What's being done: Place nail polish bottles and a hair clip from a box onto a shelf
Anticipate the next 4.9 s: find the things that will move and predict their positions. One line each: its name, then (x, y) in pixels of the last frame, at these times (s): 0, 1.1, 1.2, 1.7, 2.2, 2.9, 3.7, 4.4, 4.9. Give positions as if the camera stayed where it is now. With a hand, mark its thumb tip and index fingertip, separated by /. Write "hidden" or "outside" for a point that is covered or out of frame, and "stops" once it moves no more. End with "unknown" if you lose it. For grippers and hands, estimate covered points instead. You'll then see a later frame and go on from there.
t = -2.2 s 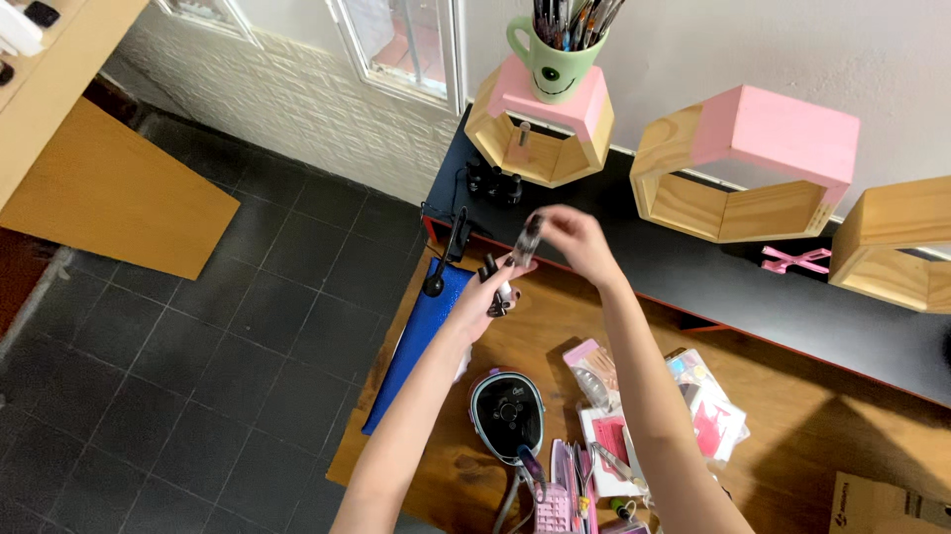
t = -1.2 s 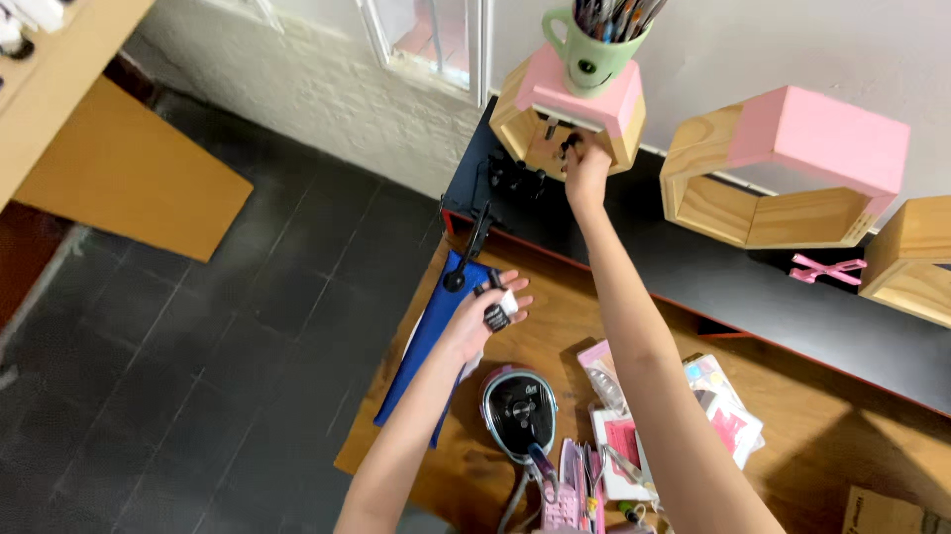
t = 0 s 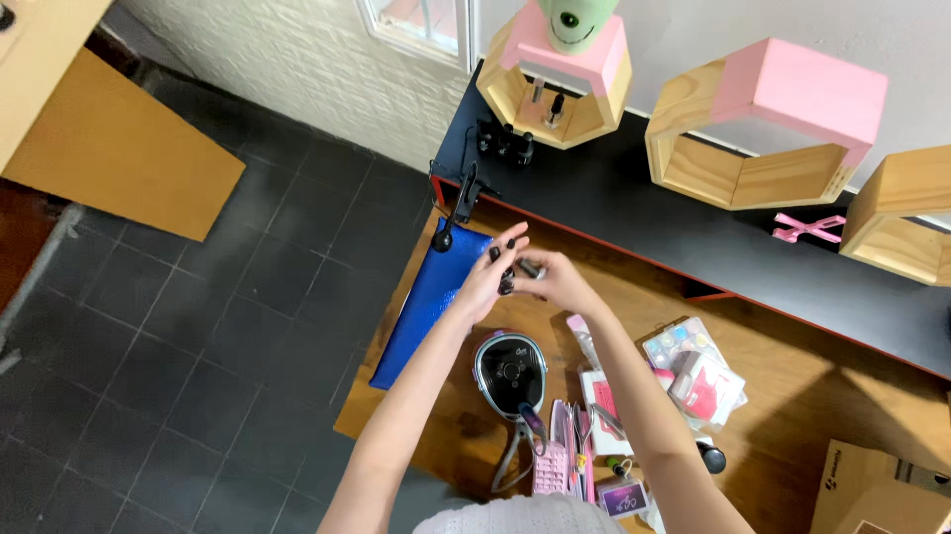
black nail polish bottle: (507, 280) (549, 150) (548, 151) (543, 152) (543, 152) (543, 152) hidden hidden hidden
white nail polish bottle with black cap: (528, 268) (559, 153) (558, 154) (578, 157) (565, 154) (559, 160) (559, 160) hidden hidden
left hand: (514, 243)/(520, 223) (486, 334)/(494, 326) (484, 333)/(494, 325) (483, 334)/(492, 326) (483, 338)/(493, 329) (474, 347)/(483, 336) (568, 410)/(570, 407) (828, 530)/(833, 526) outside
right hand: (504, 284)/(508, 268) (542, 157)/(548, 146) (541, 157)/(548, 140) (574, 162)/(566, 150) (563, 158)/(561, 144) (579, 201)/(587, 183) outside outside outside

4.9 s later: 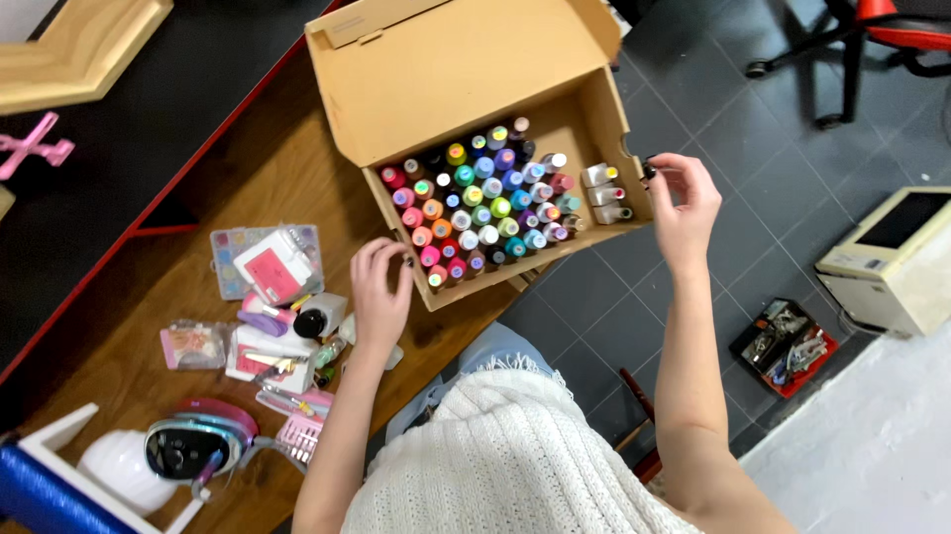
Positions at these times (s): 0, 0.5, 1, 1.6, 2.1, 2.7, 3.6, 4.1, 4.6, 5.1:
white square polish bottle with yellow top: (599, 175) (599, 175) (599, 175) (599, 175) (595, 171) (510, 240) (530, 250) (500, 245) (481, 241) (451, 234)
white square polish bottle with red top: (605, 194) (605, 194) (605, 194) (605, 194) (605, 194) (605, 196) (560, 238) (520, 230) (500, 225) (468, 214)
white square polish bottle with green top: (612, 214) (612, 214) (612, 214) (612, 214) (612, 214) (612, 214) (611, 214) (611, 215) (606, 208) (523, 234)
left hand: (409, 265)/(404, 249) (416, 255)/(409, 237) (414, 244)/(415, 235) (425, 243)/(430, 236) (422, 231)/(427, 220) (522, 252)/(526, 230) (558, 246)/(571, 210) (525, 247)/(532, 224) (509, 238)/(509, 217) (492, 236)/(479, 191)
right hand: (655, 168)/(654, 161) (557, 180)/(547, 160) (582, 142)/(566, 134) (616, 180)/(617, 166) (616, 170)/(614, 162) (598, 201)/(591, 182) (585, 231)/(575, 216) (635, 216)/(627, 206) (618, 199)/(615, 197) (546, 207)/(531, 198)

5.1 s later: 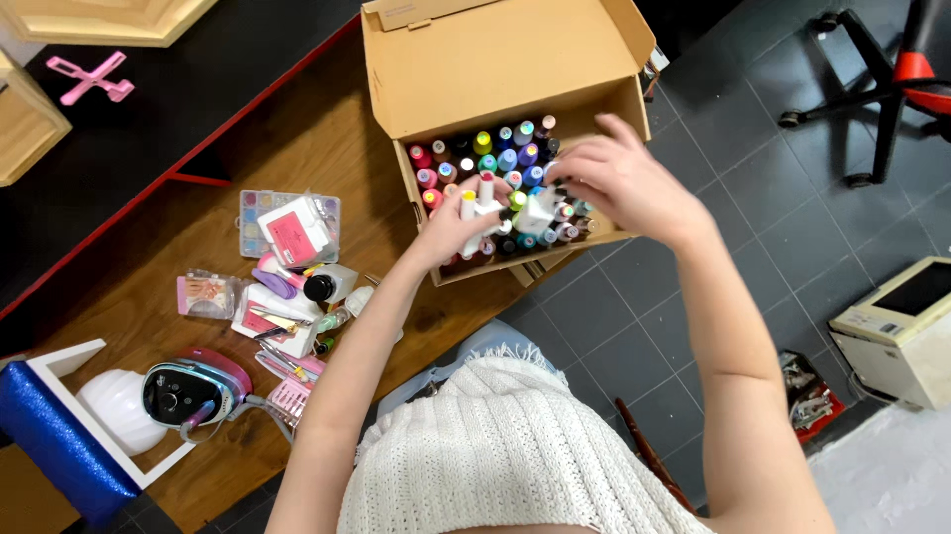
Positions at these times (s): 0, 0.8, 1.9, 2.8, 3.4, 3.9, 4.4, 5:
white square polish bottle with yellow top: (468, 209) (396, 253) (279, 337) (44, 514) (42, 500) (51, 487) (45, 495) (51, 497)
white square polish bottle with red top: (487, 196) (407, 227) (289, 312) (49, 485) (53, 471) (60, 457) (54, 464) (59, 468)
white square polish bottle with green top: (536, 212) (434, 223) (306, 290) (58, 460) (64, 449) (74, 436) (70, 443) (73, 446)
all-white rounded polish bottle: hidden (506, 223) (403, 228) outside outside outside outside outside
left hand: (507, 214)/(501, 172) (439, 246)/(425, 221) (301, 309)/(288, 292) (35, 490)/(38, 470) (32, 477)/(45, 458) (41, 465)/(53, 445) (35, 475)/(50, 453) (35, 476)/(54, 455)
right hand: (562, 188)/(549, 177) (521, 234)/(508, 218) (378, 202)/(365, 208) outside outside outside outside outside

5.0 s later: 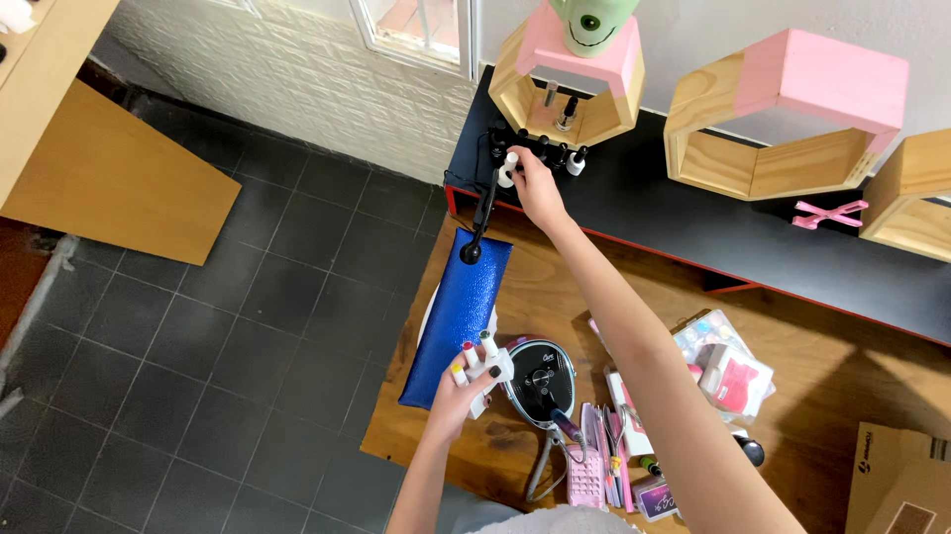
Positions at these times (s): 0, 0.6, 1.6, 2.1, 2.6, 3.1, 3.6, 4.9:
white nail polish bottle with black cap: (576, 162) (576, 162) (538, 175) stops
white square polish bottle with yellow top: (462, 381) (469, 382) (471, 379) (469, 380) (516, 336) (551, 365) (515, 382) (508, 341)
white square polish bottle with red top: (473, 360) (480, 360) (482, 359) (480, 359) (531, 319) (563, 350) (525, 355) (517, 309)
white square polish bottle with green top: (496, 357) (502, 358) (506, 358) (503, 357) (555, 320) (630, 349) (571, 210) (565, 205)
left hand: (501, 372)/(489, 353) (503, 370)/(499, 349) (511, 372)/(496, 349) (509, 371)/(496, 350) (558, 335)/(545, 312) (585, 366)/(584, 342) (541, 359)/(536, 339) (529, 330)/(525, 296)
right hand: (514, 172)/(508, 150) (538, 172)/(535, 145) (546, 175)/(542, 162) (556, 182)/(558, 158) (576, 315)/(558, 302) (623, 362)/(620, 342) (561, 229)/(573, 204) (578, 233)/(593, 215)

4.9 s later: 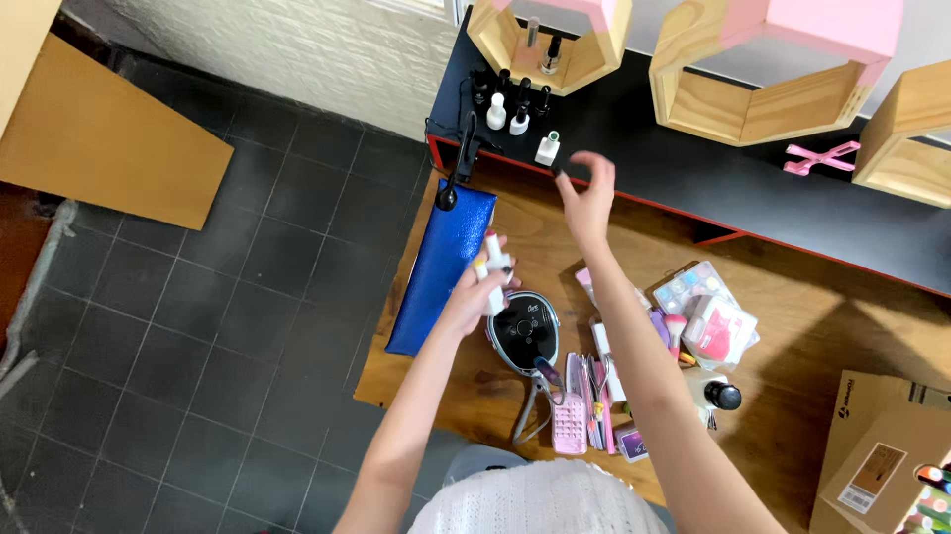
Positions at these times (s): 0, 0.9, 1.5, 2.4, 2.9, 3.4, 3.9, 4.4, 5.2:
white square polish bottle with yellow top: (487, 285) (507, 275) (508, 268) (529, 236) (595, 175) (595, 161) (598, 166) stops
white square polish bottle with red top: (496, 254) (541, 238) (575, 154) stops
left hand: (508, 273)/(504, 241) (525, 241)/(524, 249) (527, 269)/(517, 246) (543, 260)/(523, 230) (528, 287)/(520, 271) (505, 319)/(504, 310) (508, 320)/(509, 311) (547, 336)/(544, 323) (787, 476)/(793, 464)
right hand: (559, 176)/(573, 157) (538, 252)/(528, 229) (573, 163)/(572, 142) (563, 208)/(556, 195) (596, 176)/(596, 161) (595, 164)/(596, 150) (599, 170)/(605, 149) (702, 331)/(707, 322) outside

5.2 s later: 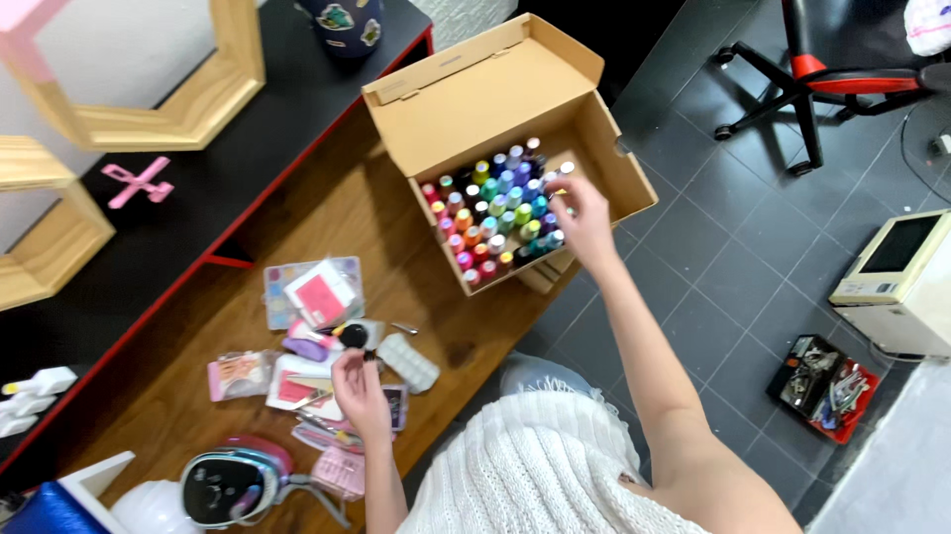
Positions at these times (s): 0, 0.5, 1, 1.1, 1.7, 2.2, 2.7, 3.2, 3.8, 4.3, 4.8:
silver-grey nail polish bottle: (563, 172) (563, 170) (566, 184) (562, 184) (527, 197) (553, 204) (528, 205) (532, 209) (533, 219) (442, 256) (275, 384)
dusty pink nail polish bottle: hidden hidden hidden hidden (577, 174) (570, 191) (542, 202) (543, 205) (544, 220) (451, 244) (299, 360)
mint green nail polish bottle: hidden hidden hidden hidden (585, 199) (585, 203) (585, 208) (588, 191) (563, 213) (469, 237) (321, 271)
left hand: (369, 361)/(358, 354) (481, 264)/(475, 253) (576, 202)/(561, 164) (565, 200)/(559, 177) (541, 206)/(548, 176) (575, 207)/(572, 199) (553, 195)/(552, 195) (562, 205)/(554, 199) (564, 217)/(552, 213) (475, 243)/(460, 229) (298, 348)/(291, 343)
right hand: (556, 200)/(547, 189) (565, 177)/(558, 167) (573, 175)/(562, 167) (570, 179)/(561, 168) (590, 172)/(579, 163) (581, 179)/(566, 171) (596, 209)/(581, 205) (590, 168)/(573, 163) (566, 188)/(559, 179) (487, 255)/(463, 225) (336, 284)/(316, 273)

